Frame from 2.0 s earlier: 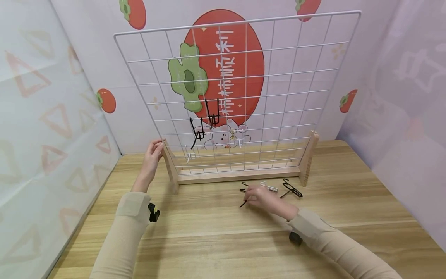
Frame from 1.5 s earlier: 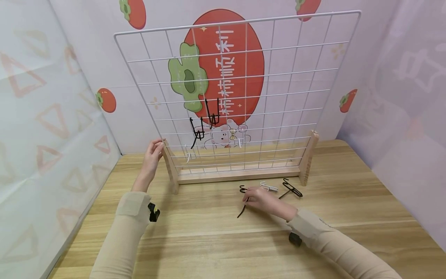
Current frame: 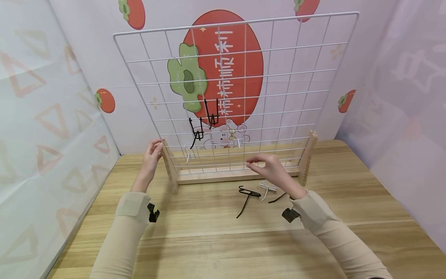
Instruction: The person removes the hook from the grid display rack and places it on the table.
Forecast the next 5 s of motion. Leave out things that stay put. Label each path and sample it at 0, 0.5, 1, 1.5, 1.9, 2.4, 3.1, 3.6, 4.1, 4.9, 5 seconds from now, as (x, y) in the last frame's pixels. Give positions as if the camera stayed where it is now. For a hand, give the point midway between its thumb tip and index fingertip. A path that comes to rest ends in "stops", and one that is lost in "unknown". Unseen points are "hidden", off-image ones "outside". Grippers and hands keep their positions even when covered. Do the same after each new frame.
right hand: (247, 165) (248, 155) (245, 150) (242, 149) (239, 149) (239, 150) (238, 147) (239, 142) (238, 140) (238, 144) (238, 145)

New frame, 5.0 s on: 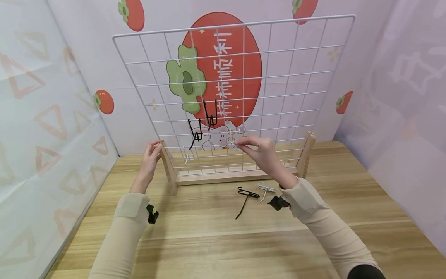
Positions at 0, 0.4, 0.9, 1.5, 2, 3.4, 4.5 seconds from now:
white wire hook: (237, 138) (236, 143) (234, 155) (233, 167) (233, 176) (232, 190) (229, 198)
right hand: (237, 146) (237, 151) (236, 162) (234, 174) (232, 182) (233, 195) (229, 201)

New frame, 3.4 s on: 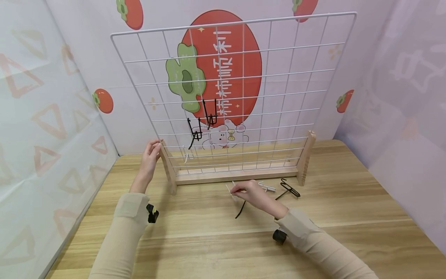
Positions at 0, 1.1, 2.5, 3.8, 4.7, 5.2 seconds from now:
white wire hook: (231, 190) (229, 198) (227, 200) (228, 205) stops
right hand: (232, 195) (229, 201) (224, 210) (221, 184) (218, 152) (219, 135)

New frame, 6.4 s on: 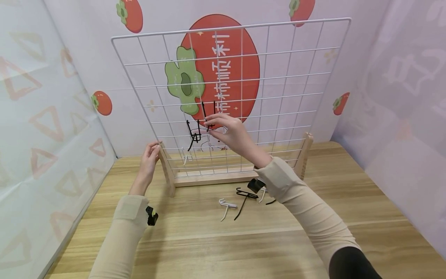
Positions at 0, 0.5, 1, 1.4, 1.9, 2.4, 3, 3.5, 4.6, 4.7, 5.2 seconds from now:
black wire hook: (210, 119) (210, 119) (210, 118) (211, 115) (212, 115) (214, 120) (219, 133) (224, 148) (235, 168) (236, 170) (240, 182)
right hand: (206, 128) (207, 126) (207, 124) (208, 120) (210, 120) (213, 126) (216, 140) (221, 155) (231, 175) (231, 178) (236, 190)

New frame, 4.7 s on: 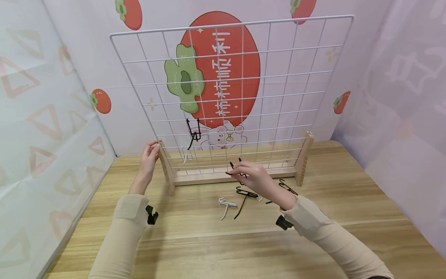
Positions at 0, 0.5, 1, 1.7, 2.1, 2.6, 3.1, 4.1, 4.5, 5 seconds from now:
black wire hook: (236, 170) (240, 181) (245, 191) (251, 204) (253, 209) (252, 212) (250, 214) (248, 217) (247, 220) (254, 217)
right hand: (232, 177) (236, 189) (241, 197) (247, 210) (248, 215) (248, 218) (246, 219) (243, 224) (240, 223) (239, 210)

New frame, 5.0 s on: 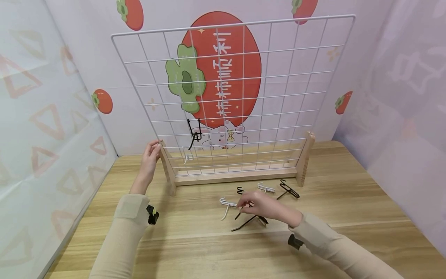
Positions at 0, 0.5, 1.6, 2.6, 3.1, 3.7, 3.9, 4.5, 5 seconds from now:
right hand: (239, 211) (232, 196) (211, 168) (195, 149) (190, 148) (188, 148) (189, 147) (188, 144) (189, 140)

